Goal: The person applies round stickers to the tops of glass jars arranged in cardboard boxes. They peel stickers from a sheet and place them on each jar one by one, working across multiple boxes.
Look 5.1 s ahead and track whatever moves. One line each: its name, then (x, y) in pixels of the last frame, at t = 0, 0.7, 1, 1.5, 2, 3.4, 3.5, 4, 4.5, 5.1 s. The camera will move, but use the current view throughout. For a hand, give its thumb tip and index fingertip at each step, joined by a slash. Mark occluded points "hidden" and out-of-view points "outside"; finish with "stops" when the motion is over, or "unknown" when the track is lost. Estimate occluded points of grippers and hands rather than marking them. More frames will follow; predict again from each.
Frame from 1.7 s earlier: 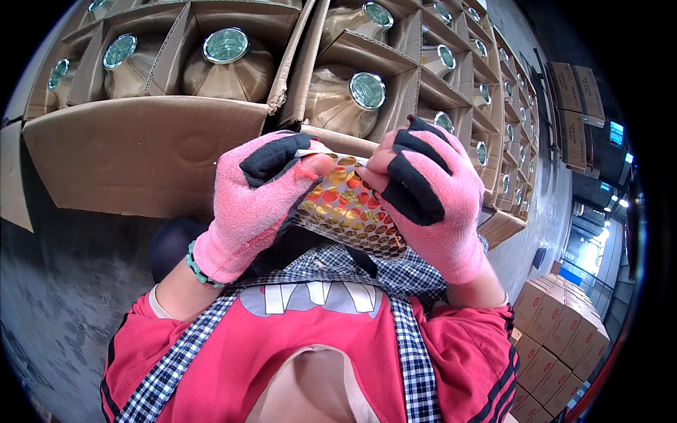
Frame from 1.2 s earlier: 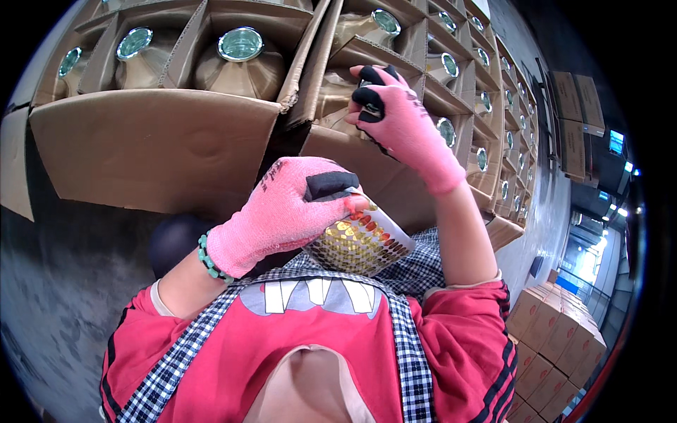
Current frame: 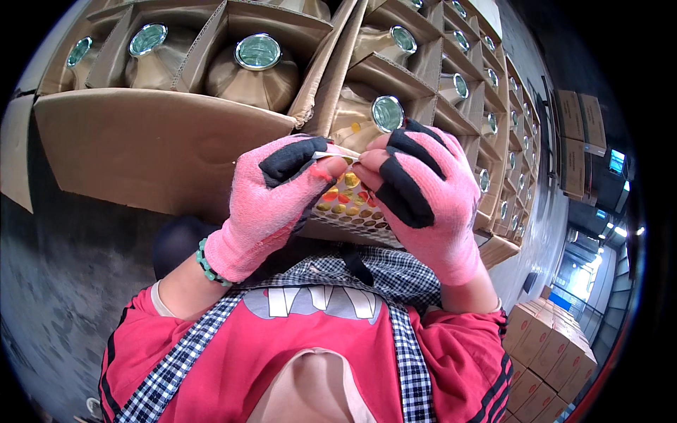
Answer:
sheet of round gold stickers: (351, 201) (373, 194) (375, 202) (361, 170) (346, 198) (365, 149) (365, 151) (361, 143) (348, 154) (351, 149)
round gold sticker: hidden hidden hidden hidden (337, 131) hidden hidden outside stops
round gold sticker: hidden hidden hidden hidden hidden (319, 114) (321, 114) (320, 101) (318, 101) outside
left hand: (339, 165)/(338, 149) (327, 144)/(333, 142) (334, 147)/(338, 148) (312, 131)/(322, 129) (314, 137)/(322, 135) (323, 123)/(327, 116) (323, 125)/(327, 117) (318, 110)/(330, 108) (321, 119)/(329, 109) (317, 106)/(328, 95)
right hand: (374, 178)/(375, 160) (407, 51)/(415, 45) (379, 36)/(384, 29) (372, 104)/(386, 79) (357, 149)/(363, 130) outside outside (349, 64)/(365, 45) (348, 108)/(336, 79) (334, 103)/(333, 77)

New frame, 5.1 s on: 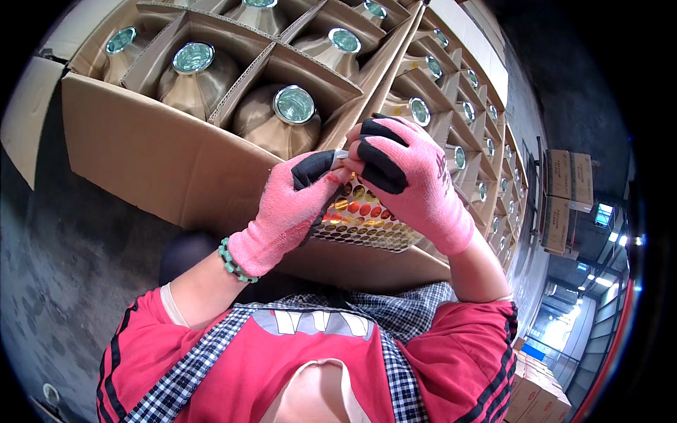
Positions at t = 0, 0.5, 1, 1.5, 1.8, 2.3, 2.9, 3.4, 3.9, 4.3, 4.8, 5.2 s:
sheet of round gold stickers: (365, 211) (376, 203) (372, 207) (372, 211) (368, 208) (362, 214) (264, 233) (284, 187) (80, 85) (82, 110) (73, 141) (64, 151)
round gold sticker: (417, 69) (447, 29) (438, 31) (430, 33) (426, 35) hidden hidden hidden hidden hidden hidden hidden
left hand: (345, 171)/(353, 162) (342, 177)/(343, 171) (334, 181)/(328, 181) (333, 185)/(331, 180) (342, 186)/(337, 183) (318, 186)/(322, 176) (210, 167)/(221, 168) (222, 156)/(233, 139) (34, 94)/(45, 82) (49, 97)/(65, 88) (51, 108)/(65, 102) (34, 121)/(40, 115)
right hand: (360, 174)/(364, 154) (452, 33)/(449, 35) (422, 33)/(426, 35) (427, 31)/(435, 26) (450, 53)/(467, 53) (400, 245)/(426, 213) (376, 287)/(386, 232) (393, 256)/(397, 216) (262, 217)/(284, 168) (262, 172)/(276, 152) (267, 182)/(280, 168) (248, 172)/(265, 161)

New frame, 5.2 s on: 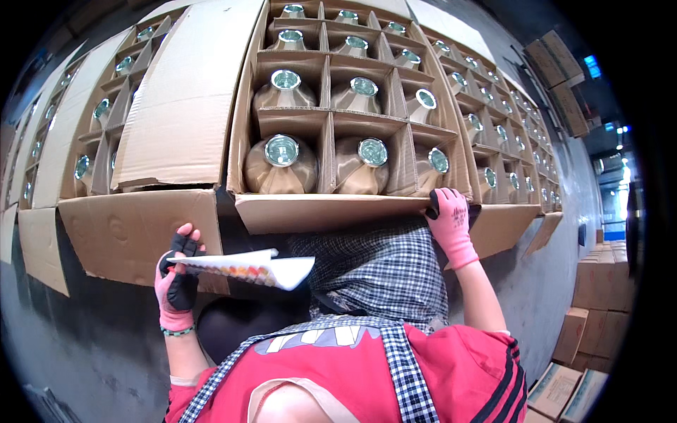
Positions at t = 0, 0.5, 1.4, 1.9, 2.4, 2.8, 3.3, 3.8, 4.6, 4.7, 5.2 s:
sheet of round gold stickers: (252, 271) (244, 246) (351, 191) (325, 195) (336, 186) (337, 208) (334, 223) (333, 227) (327, 222) (324, 224) (322, 227)
left hand: (175, 260)/(181, 251) (182, 252)/(184, 236) (303, 187)/(307, 159) (274, 182)/(275, 154) (288, 177)/(283, 152) (287, 189)/(281, 163) (289, 187)/(288, 165) (282, 181)/(275, 162) (284, 179)/(282, 162) (283, 179)/(281, 162) (279, 175)/(272, 160)
right hand: (420, 211)/(432, 199) (400, 207)/(415, 205) (407, 197)/(410, 181) (382, 206)/(386, 171) (389, 203)/(386, 178) (385, 201)/(386, 181) (391, 198)/(388, 180) (395, 192)/(393, 177) (399, 187)/(407, 182) (424, 180)/(429, 175) (426, 164)/(424, 149)

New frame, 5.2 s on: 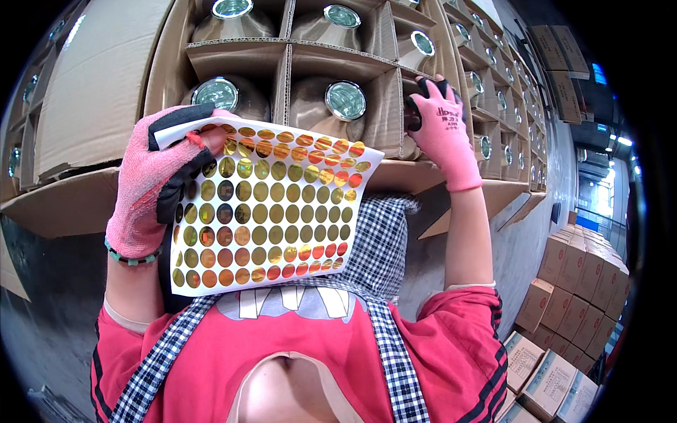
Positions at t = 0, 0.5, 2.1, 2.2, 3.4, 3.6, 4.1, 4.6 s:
sheet of round gold stickers: (269, 205) (268, 205) (242, 211) (244, 210) (232, 209) (262, 258) (255, 262) (256, 190)
left hand: (206, 136)/(200, 115) (216, 137)/(227, 115) (207, 154)/(218, 130) (208, 155)/(219, 129) (202, 151)/(214, 127) (275, 240)/(301, 220) (278, 239)/(301, 218) (210, 132)/(224, 108)
right hand: (414, 120)/(415, 102) (353, 164)/(364, 140) (347, 170)/(360, 141) (348, 166)/(361, 139) (357, 128)/(368, 116) (273, 104)/(287, 85) (214, 114)/(203, 104) (346, 140)/(356, 104)

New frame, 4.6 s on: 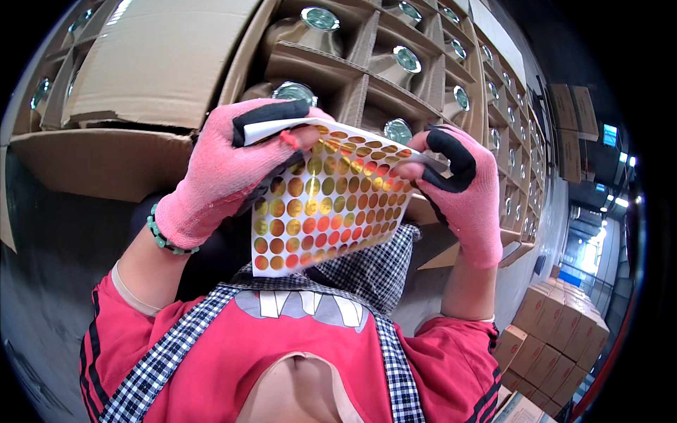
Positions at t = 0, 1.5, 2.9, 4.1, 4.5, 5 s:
sheet of round gold stickers: (328, 196) (340, 189) (329, 193) (328, 201) (330, 197) (324, 193)
left hand: (312, 135)/(325, 118) (304, 120)/(302, 115) (302, 121)/(304, 112) (310, 136)/(314, 125) (310, 131)/(314, 122) (304, 118)/(308, 112)
right hand: (405, 173)/(419, 146) (454, 87)/(457, 87) (392, 150)/(392, 127) (386, 64)/(382, 52) (407, 55)/(411, 50) (379, 143)/(374, 118)

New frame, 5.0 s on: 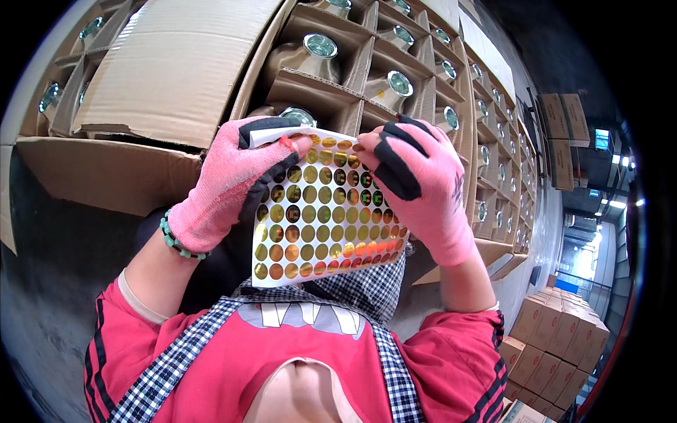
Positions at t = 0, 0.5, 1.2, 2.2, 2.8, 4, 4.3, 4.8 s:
sheet of round gold stickers: (326, 211) (324, 212) (334, 192) (341, 214) (329, 215) (425, 178) (434, 172) (394, 164)
left hand: (309, 144)/(311, 137) (310, 144)/(312, 137) (297, 157)/(304, 145) (319, 174)/(322, 167) (323, 169)/(321, 170) (407, 134)/(394, 122) (411, 133)/(400, 124) (353, 124)/(347, 121)
right hand: (375, 165)/(371, 143) (368, 167)/(379, 147) (385, 179)/(403, 162) (361, 74)/(374, 63) (318, 42)/(323, 29) (444, 152)/(450, 137) (442, 142)/(450, 129) (432, 96)/(439, 81)

